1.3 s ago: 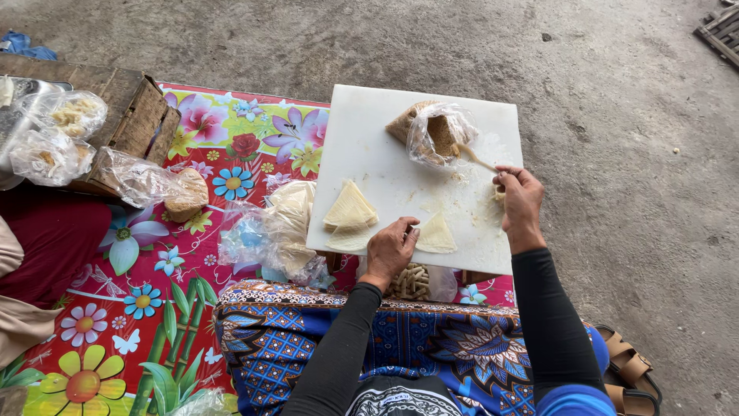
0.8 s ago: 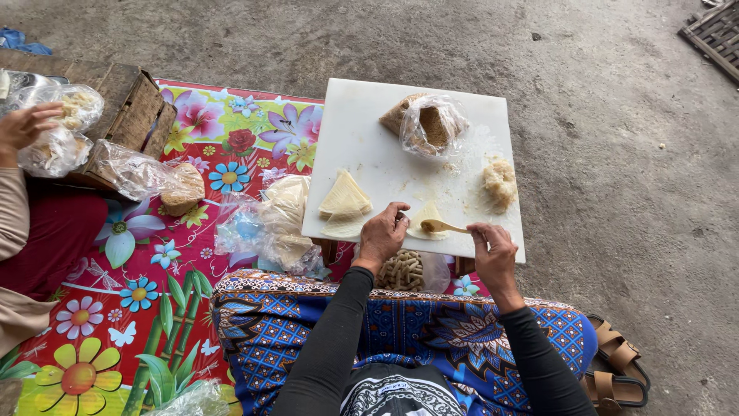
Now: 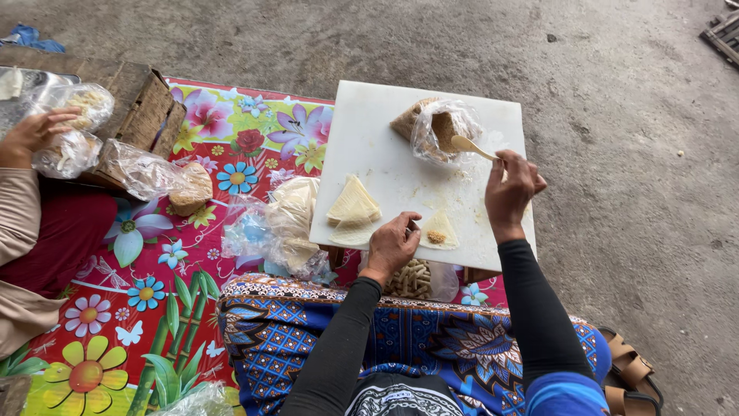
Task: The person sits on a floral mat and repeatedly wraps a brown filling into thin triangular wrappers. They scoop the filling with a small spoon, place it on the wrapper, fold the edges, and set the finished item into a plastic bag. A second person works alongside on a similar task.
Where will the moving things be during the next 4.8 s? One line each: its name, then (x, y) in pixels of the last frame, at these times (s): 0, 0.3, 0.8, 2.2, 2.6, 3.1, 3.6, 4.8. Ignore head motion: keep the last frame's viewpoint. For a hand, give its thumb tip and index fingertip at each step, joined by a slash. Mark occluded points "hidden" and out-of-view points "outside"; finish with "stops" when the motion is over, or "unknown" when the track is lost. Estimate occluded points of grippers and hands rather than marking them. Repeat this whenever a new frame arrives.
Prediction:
small wooden spoon: (475, 148) (453, 145) hidden hidden hidden hidden hidden (448, 142)
left hand: (415, 231)/(416, 218) (421, 231)/(419, 218) (421, 229)/(419, 218) (420, 228)/(428, 223) (418, 230)/(422, 227) (421, 232)/(423, 227) (428, 230)/(426, 229) (446, 238)/(433, 212)
right hand: (497, 159)/(498, 155) (462, 157)/(460, 136) (461, 248)/(465, 238) (457, 240)/(459, 234) (464, 244)/(464, 237) (459, 243)/(458, 235) (450, 239)/(453, 232) (453, 237)/(458, 231)

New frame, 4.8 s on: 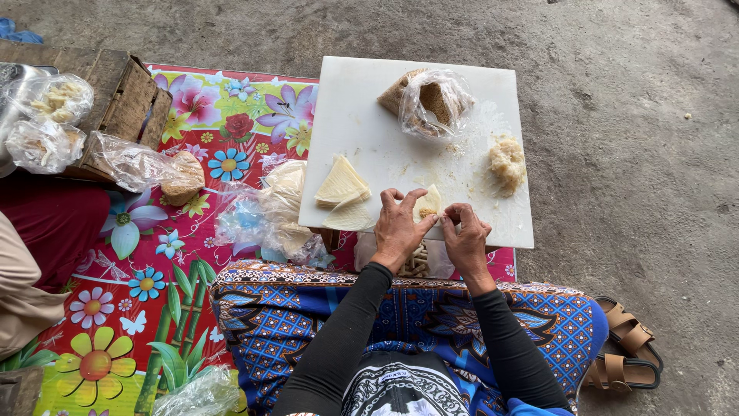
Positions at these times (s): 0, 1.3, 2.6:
left hand: (435, 220)/(421, 194) (427, 214)/(422, 215) (412, 217)/(407, 214)
right hand: (443, 218)/(448, 211) (463, 221)/(460, 214) (446, 218)/(441, 203)

